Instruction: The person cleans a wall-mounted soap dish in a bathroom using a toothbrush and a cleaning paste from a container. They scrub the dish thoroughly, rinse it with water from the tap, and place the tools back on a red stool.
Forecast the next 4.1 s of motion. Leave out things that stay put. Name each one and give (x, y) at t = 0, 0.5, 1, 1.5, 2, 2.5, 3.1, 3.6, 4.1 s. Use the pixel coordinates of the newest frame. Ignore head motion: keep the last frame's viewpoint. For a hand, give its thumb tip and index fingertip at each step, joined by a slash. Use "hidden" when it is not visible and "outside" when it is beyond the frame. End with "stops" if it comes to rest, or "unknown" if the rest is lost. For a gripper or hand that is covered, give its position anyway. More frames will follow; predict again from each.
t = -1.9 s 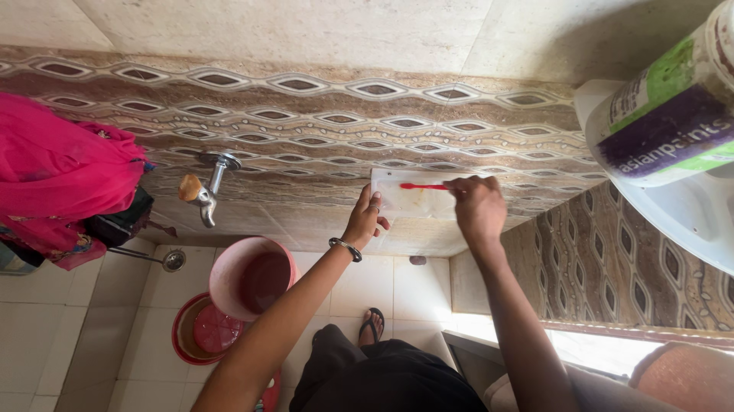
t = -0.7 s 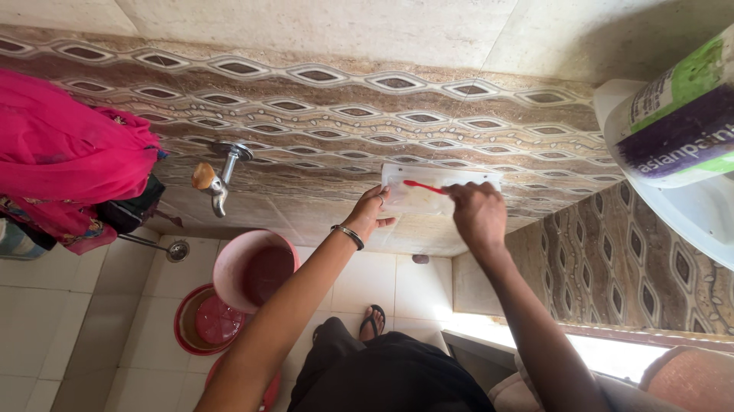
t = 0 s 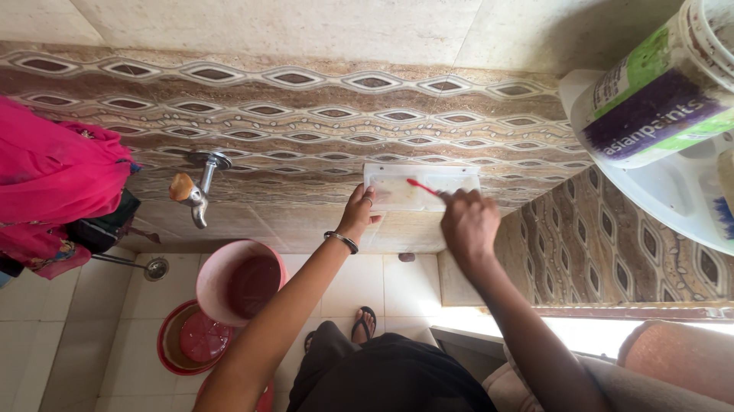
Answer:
red toothbrush: (434, 192) (428, 196) (379, 195) (403, 203) (402, 192) (372, 192) (388, 196) (376, 191) (374, 192)
right hand: (457, 197)/(450, 198) (448, 207)/(441, 205) (382, 215)/(383, 202) (400, 225)/(408, 212) (399, 210)/(407, 190) (356, 224)/(377, 196) (379, 221)/(393, 197) (357, 226)/(379, 196) (373, 216)/(380, 191)

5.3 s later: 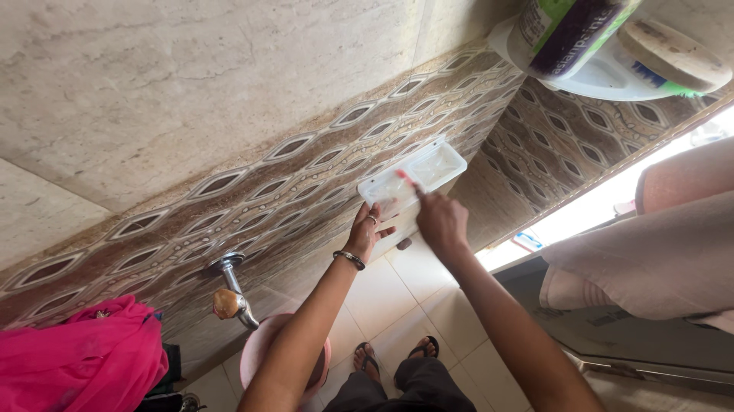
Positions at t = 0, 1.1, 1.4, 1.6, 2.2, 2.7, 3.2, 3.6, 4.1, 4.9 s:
red toothbrush: (414, 185) (403, 195) (398, 197) (416, 188) (410, 203) (415, 188) (388, 212) (397, 214) (414, 198) (458, 146)
left hand: (375, 203)/(383, 195) (379, 203)/(387, 195) (378, 203)/(385, 195) (375, 204)/(383, 196) (375, 202)/(384, 194) (376, 205)/(382, 196) (374, 203)/(380, 194) (375, 203)/(382, 196) (378, 204)/(371, 203) (418, 184)/(401, 162)
right hand: (429, 204)/(416, 185) (415, 213)/(410, 191) (409, 215)/(404, 193) (426, 204)/(421, 187) (416, 217)/(418, 202) (425, 204)/(422, 184) (396, 244)/(392, 209) (412, 227)/(408, 218) (430, 213)/(419, 195) (467, 145)/(467, 143)

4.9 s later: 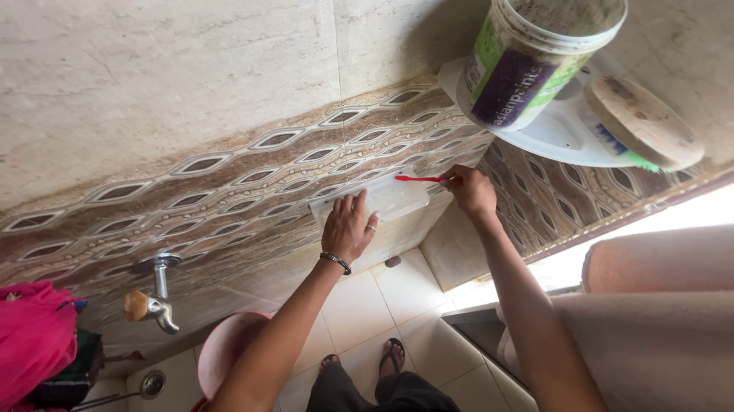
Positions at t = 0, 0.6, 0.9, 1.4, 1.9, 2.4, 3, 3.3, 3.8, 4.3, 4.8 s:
red toothbrush: (428, 180) (404, 175) (397, 176) (408, 186) (424, 181) (432, 188) (409, 211) (405, 210) (427, 198) (392, 213) (410, 197)
left hand: (375, 215)/(362, 189) (391, 215)/(371, 193) (392, 215)/(371, 193) (392, 215)/(372, 194) (392, 217)/(371, 194) (394, 223)/(371, 192) (398, 224)/(374, 192) (396, 224)/(376, 191) (393, 224)/(377, 191) (364, 231)/(377, 189) (357, 231)/(374, 189)
right hand: (437, 181)/(438, 179) (418, 173)/(419, 170) (411, 177)/(413, 172) (428, 179)/(428, 177) (437, 176)/(438, 177) (443, 187)/(442, 190) (428, 214)/(435, 220) (417, 224)/(419, 222) (433, 205)/(437, 214) (406, 227)/(404, 221) (419, 208)/(417, 208)

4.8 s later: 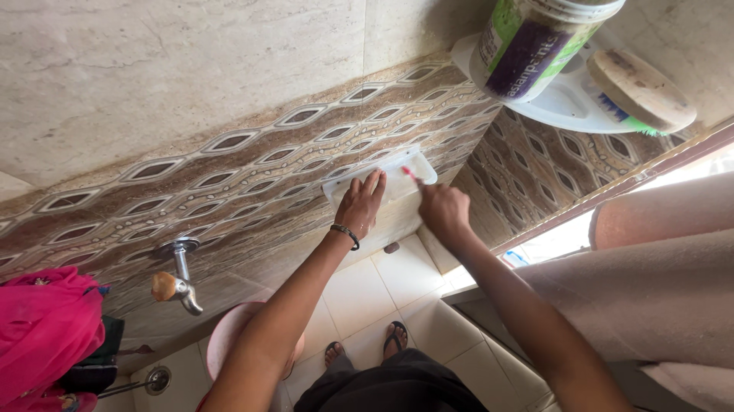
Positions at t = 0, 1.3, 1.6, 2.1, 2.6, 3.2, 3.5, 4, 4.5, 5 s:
red toothbrush: (416, 180) (419, 202) (417, 210) (436, 194) (408, 207) (399, 214) (375, 225) (395, 210) (387, 204) (416, 169)
left hand: (366, 216)/(381, 174) (366, 214)/(381, 175) (365, 213)/(380, 176) (365, 216)/(379, 177) (363, 222)/(364, 200) (328, 236)/(341, 198) (325, 237)/(341, 197) (333, 234)/(345, 208) (352, 227)/(345, 203) (356, 222)/(350, 201)
right hand: (427, 189)/(424, 191) (441, 206)/(437, 203) (436, 225)/(431, 215) (442, 207)/(439, 202) (425, 221)/(420, 211) (406, 236)/(399, 222) (382, 249)/(379, 226) (408, 236)/(399, 211) (404, 202)/(398, 207) (424, 170)/(424, 169)

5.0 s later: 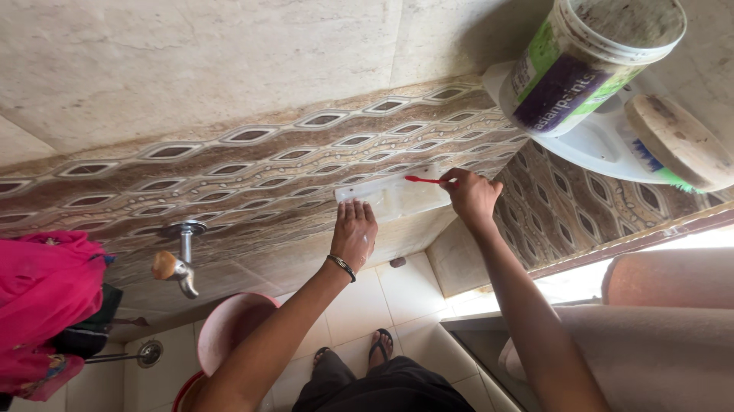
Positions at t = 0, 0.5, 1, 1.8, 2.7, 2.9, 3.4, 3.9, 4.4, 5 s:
red toothbrush: (434, 181) (408, 175) (406, 175) (437, 174) (428, 176) (375, 190) (378, 187) (419, 181) (458, 180) (422, 186)
left hand: (364, 224)/(362, 202) (369, 220)/(364, 199) (371, 220)/(368, 198) (374, 217)/(376, 196) (371, 236)/(373, 205) (373, 235)/(374, 202) (372, 233)/(373, 203) (394, 220)/(389, 185) (385, 212)/(396, 187) (386, 218)/(387, 185)
right hand: (442, 183)/(441, 182) (418, 172)/(418, 168) (420, 175)/(421, 171) (447, 173)/(449, 171) (434, 176)/(436, 174) (386, 190)/(389, 189) (386, 186)/(390, 184) (436, 178)/(437, 181) (471, 180)/(473, 183) (439, 182)/(436, 187)

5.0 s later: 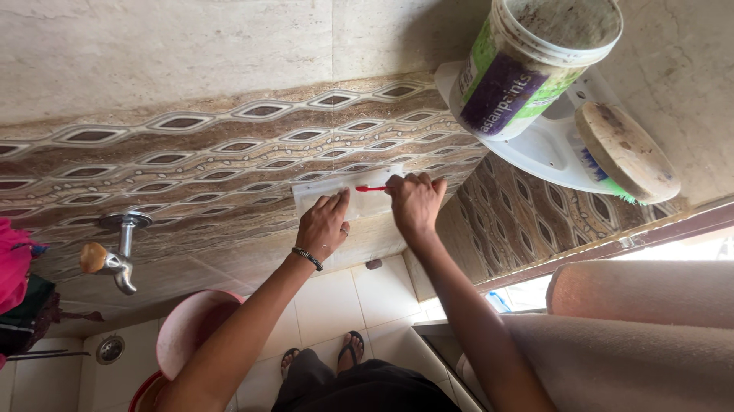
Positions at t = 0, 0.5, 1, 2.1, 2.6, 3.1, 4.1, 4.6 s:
red toothbrush: (382, 189) (389, 194) (396, 193) (400, 195) (387, 200) (381, 196) (397, 193) (399, 186)
left hand: (343, 221)/(344, 188) (348, 225)/(347, 190) (345, 224)/(345, 189) (332, 214)/(341, 184) (333, 209)/(344, 179) stops
right hand: (398, 186)/(396, 190) (401, 198)/(410, 203) (408, 205)/(415, 207) (408, 212)/(404, 196) (393, 223)/(393, 197) (392, 215)/(387, 195) (400, 213)/(399, 195) (411, 191)/(408, 188)

